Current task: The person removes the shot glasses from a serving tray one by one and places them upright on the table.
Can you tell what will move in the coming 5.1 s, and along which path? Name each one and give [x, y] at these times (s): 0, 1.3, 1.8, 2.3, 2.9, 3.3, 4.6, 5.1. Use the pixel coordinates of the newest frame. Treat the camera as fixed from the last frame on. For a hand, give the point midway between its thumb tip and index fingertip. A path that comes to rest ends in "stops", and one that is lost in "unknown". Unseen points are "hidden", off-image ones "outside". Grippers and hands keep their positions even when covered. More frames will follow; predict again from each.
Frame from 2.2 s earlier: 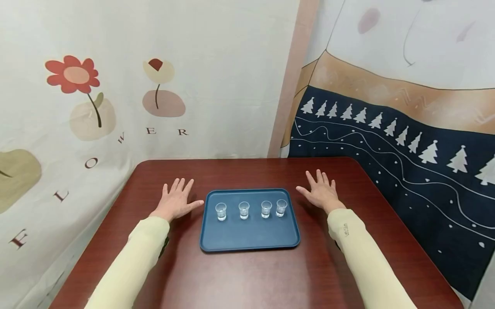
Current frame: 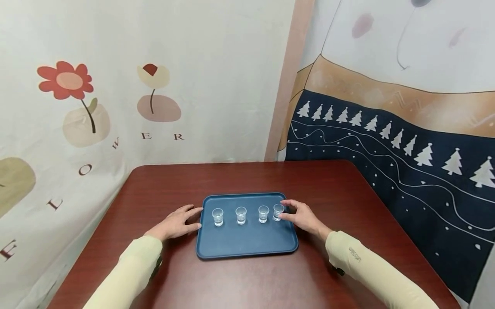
clear shot glass: [278, 212] [296, 191] [304, 185] [300, 188] stops
right hand: [273, 210] [289, 189] [298, 184] [295, 186] [299, 180] [299, 170] [266, 201] [256, 215]

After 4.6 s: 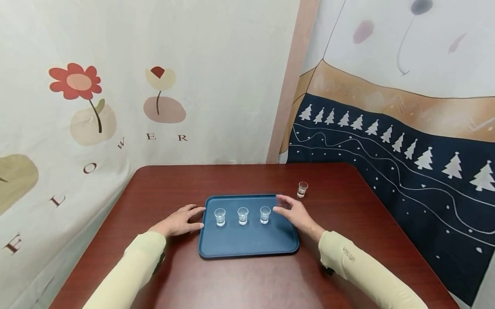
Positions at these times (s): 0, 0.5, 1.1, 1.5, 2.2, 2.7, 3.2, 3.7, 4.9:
clear shot glass: [265, 215] [265, 215] [265, 215] [273, 209] [288, 201] [303, 198] stops
right hand: [268, 202] [258, 215] [259, 215] [266, 208] [282, 200] [298, 197] [302, 197] [300, 198] [293, 177]

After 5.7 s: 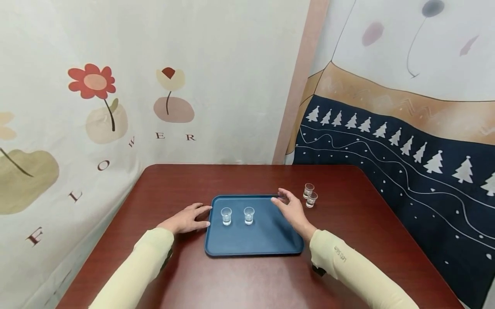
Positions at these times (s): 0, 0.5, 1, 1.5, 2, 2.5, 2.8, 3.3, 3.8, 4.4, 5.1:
clear shot glass: [249, 215] [249, 215] [249, 216] [249, 216] [255, 213] [279, 202] [292, 202] [310, 206] [315, 210] stops
right hand: [269, 193] [252, 209] [242, 214] [241, 215] [247, 212] [272, 201] [285, 200] [304, 205] [309, 208] [311, 208] [305, 185]

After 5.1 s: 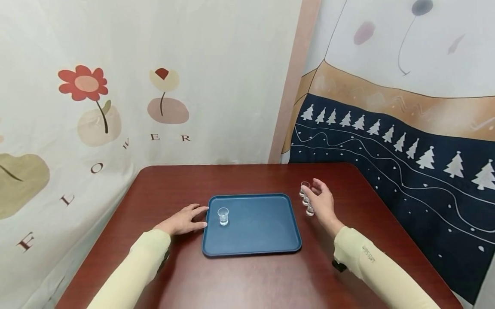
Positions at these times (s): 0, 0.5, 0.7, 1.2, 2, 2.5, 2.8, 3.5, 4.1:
clear shot glass: [224, 216] [224, 216] [224, 216] [224, 216] [223, 217] [223, 216] [227, 214] [260, 201] [284, 200]
right hand: [302, 183] [270, 182] [260, 186] [237, 200] [216, 216] [216, 216] [219, 214] [253, 200] [278, 198]

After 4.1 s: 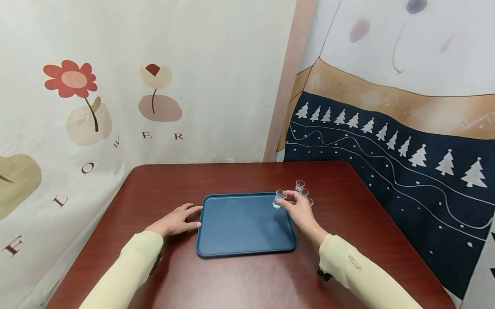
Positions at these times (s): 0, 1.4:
clear shot glass: [279, 199] [311, 217]
right hand: [273, 198] [307, 218]

